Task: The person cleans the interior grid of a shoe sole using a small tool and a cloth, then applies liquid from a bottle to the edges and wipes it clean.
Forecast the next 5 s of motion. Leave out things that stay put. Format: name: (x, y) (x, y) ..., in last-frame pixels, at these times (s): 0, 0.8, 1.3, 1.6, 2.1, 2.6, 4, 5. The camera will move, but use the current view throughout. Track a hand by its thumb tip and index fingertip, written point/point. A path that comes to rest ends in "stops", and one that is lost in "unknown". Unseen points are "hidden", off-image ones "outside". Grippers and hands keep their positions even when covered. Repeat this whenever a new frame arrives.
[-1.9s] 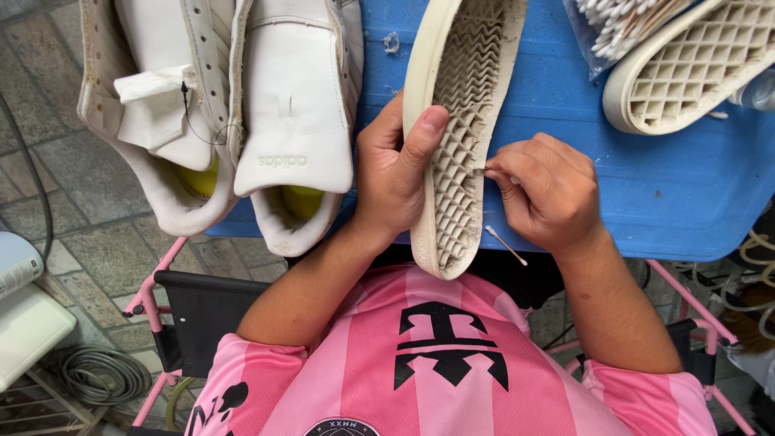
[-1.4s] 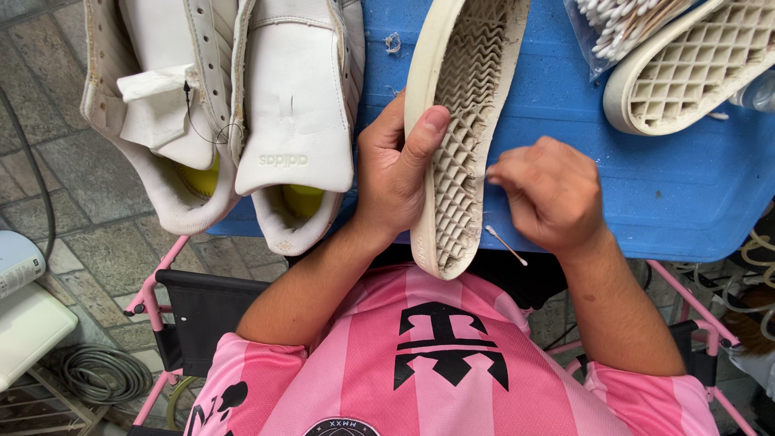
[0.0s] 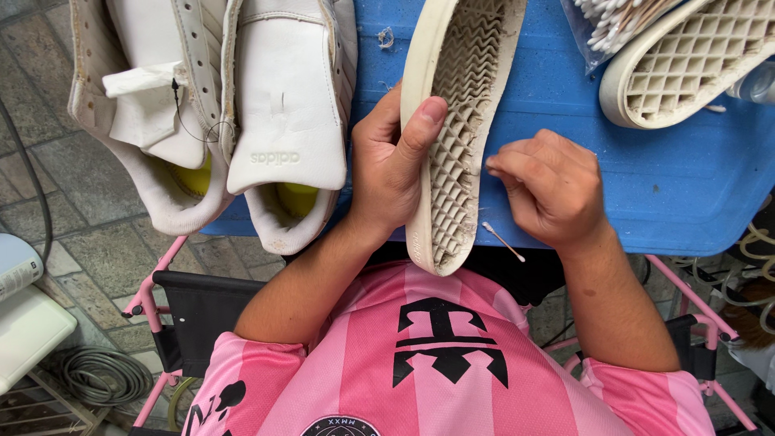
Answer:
left hand: (433, 108)/(454, 100) (439, 110)/(459, 96) (439, 116)/(456, 91) (441, 114)/(458, 90) (425, 112)/(444, 120) (438, 156)/(458, 106) (440, 146)/(455, 110) (428, 147)/(450, 113)
right hand: (494, 163)/(494, 158) (495, 169)/(491, 161) (496, 178)/(490, 172) (495, 176)/(488, 164) (493, 170)/(496, 168) (504, 155)/(511, 150) (491, 150)/(497, 154) (496, 165)/(491, 164)

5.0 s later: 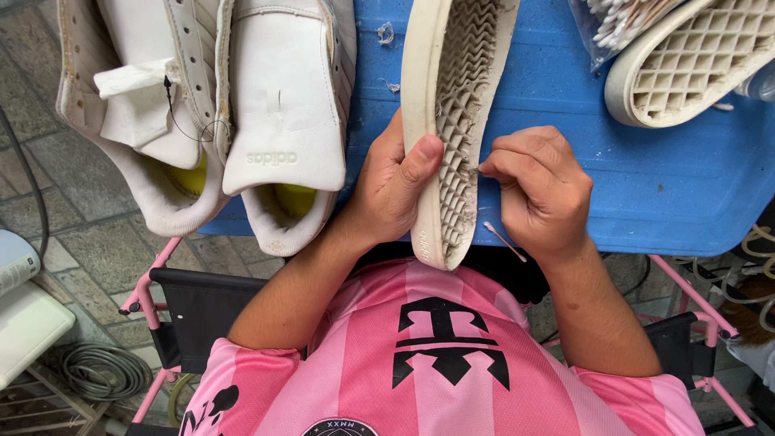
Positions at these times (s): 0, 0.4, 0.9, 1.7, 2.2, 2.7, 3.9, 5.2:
left hand: (428, 144)/(451, 109) (430, 142)/(452, 103) (436, 140)/(455, 108) (436, 140)/(456, 102) (439, 140)/(459, 104) (439, 138)/(462, 108) (445, 141)/(460, 98) (445, 142)/(461, 105)
right hand: (498, 162)/(493, 162) (491, 156)/(494, 159) (495, 158)/(503, 162) (497, 155)/(498, 158) (496, 152)/(503, 157) (497, 157)/(501, 156) (494, 170)/(487, 165) (487, 173)/(475, 162)

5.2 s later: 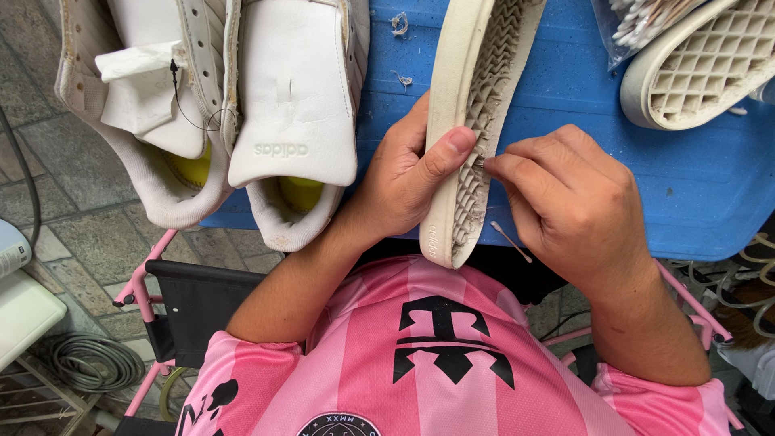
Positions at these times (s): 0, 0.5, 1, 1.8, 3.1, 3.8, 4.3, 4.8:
right hand: (502, 171)/(491, 158) (513, 171)/(509, 161) (513, 171)/(508, 163) (508, 175)/(509, 170) (511, 165)/(511, 166) (511, 161)/(519, 163) (511, 167)/(523, 165) (508, 168)/(519, 156)

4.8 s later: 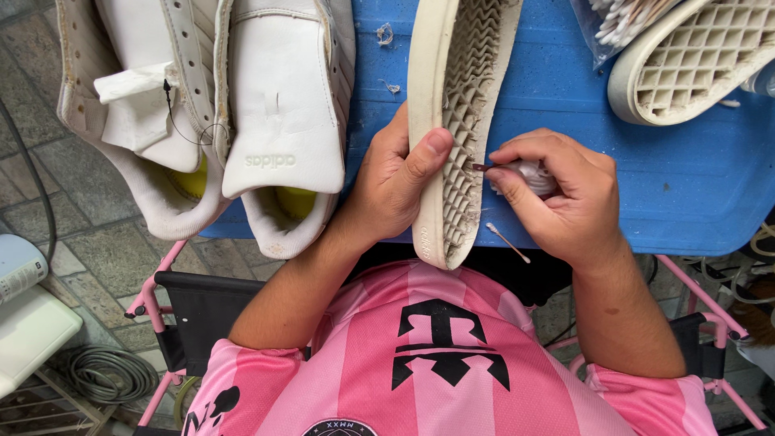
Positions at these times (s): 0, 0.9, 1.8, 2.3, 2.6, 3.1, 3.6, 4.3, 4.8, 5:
left hand: (438, 137)/(459, 99) (440, 142)/(453, 107) (440, 145)/(455, 108) (441, 141)/(459, 105) (441, 144)/(459, 106) (440, 146)/(458, 110) stops
right hand: (494, 171)/(503, 159) (497, 162)/(502, 156) (493, 172)/(494, 165) (497, 168)/(499, 159) (495, 180)/(493, 171) (491, 179)/(495, 169) (489, 175)/(494, 176) stops

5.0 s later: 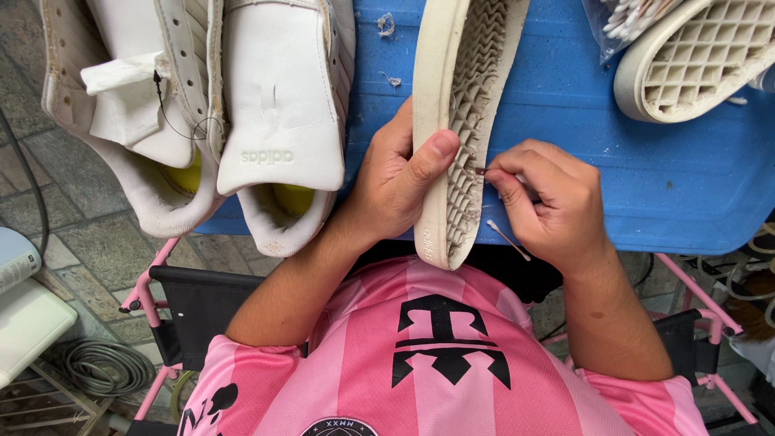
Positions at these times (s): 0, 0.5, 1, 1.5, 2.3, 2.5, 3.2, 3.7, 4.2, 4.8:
left hand: (445, 139)/(460, 108) (444, 140)/(462, 105) (442, 137)/(462, 108) (444, 138)/(461, 109) (447, 136)/(465, 111) (448, 133)/(464, 105) (451, 132)/(466, 101) (451, 132)/(467, 102) (448, 132)/(466, 91) (447, 133)/(461, 99)

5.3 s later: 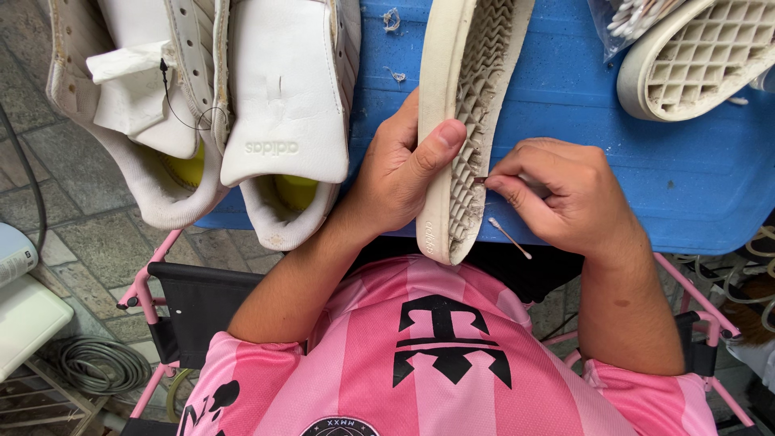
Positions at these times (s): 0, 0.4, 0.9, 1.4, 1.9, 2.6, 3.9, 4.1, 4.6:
cream rubber shoe sole: (465, 103) (465, 105) (467, 106) (502, 89) (536, 75) (537, 71) (533, 64) stops
small metal blade: (481, 180) (482, 182) (484, 174) (540, 155) (556, 122) (544, 118) (546, 99) (540, 98) (553, 101)
crumpled white cloth: hidden hidden hidden (532, 168) (543, 154) (534, 152) (533, 147) (533, 143) (540, 149)
left hand: (451, 131)/(464, 95) (451, 133)/(464, 97) (452, 134)/(465, 100) (498, 112)/(488, 78) (463, 199)/(484, 163) (488, 196)/(489, 169) (479, 201)/(482, 189) (485, 195)/(494, 180) (488, 187)/(498, 158)
right hand: (495, 181)/(500, 178) (496, 182)/(501, 178) (495, 176)/(502, 173) (563, 144)/(540, 158) (581, 116)/(555, 131) (559, 121)/(542, 136) (558, 108)/(543, 126) (554, 105)/(542, 125) (568, 107)/(550, 125)

